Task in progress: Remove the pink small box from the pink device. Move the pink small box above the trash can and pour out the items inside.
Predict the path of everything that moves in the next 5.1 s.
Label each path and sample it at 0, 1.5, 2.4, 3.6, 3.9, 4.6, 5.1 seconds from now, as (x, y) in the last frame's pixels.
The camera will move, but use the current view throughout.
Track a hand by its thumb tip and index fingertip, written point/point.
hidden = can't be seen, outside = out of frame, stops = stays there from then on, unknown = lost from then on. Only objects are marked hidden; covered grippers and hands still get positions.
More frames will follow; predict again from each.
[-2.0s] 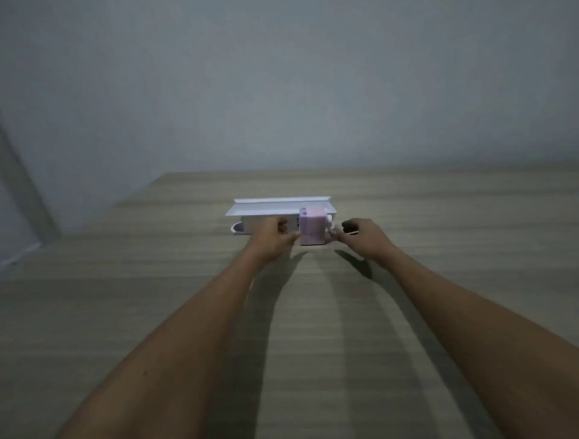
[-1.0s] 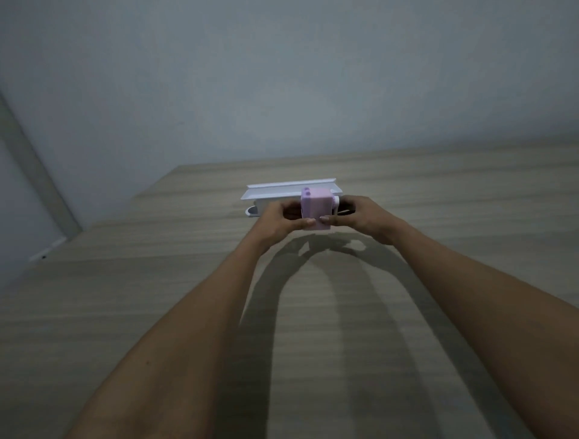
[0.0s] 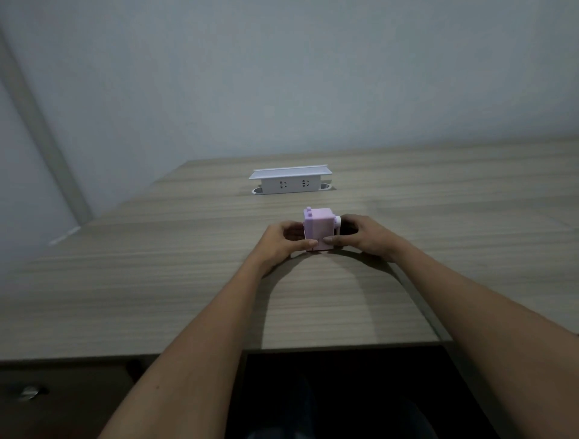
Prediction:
small pink shavings box: hidden (345, 180) outside outside outside outside outside
left hand: (313, 246)/(308, 229) (339, 190)/(330, 169) outside outside outside outside outside
right hand: (327, 241)/(329, 227) (368, 192)/(368, 172) outside outside outside outside outside

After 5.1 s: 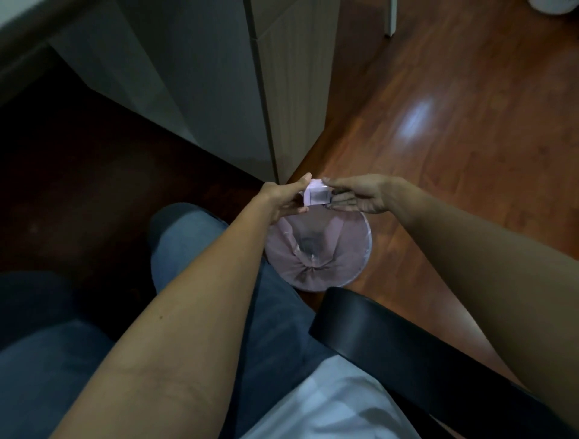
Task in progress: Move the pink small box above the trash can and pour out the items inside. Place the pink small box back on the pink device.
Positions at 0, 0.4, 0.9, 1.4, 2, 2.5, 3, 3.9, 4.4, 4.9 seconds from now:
small pink shavings box: (318, 193) (311, 170) (311, 73) outside hidden hidden hidden outside hidden hidden
left hand: (313, 177)/(301, 192) (307, 189)/(301, 169) (304, 104)/(294, 69) outside unknown
right hand: (321, 182)/(324, 194) (325, 185)/(322, 163) (328, 103)/(325, 65) outside unknown

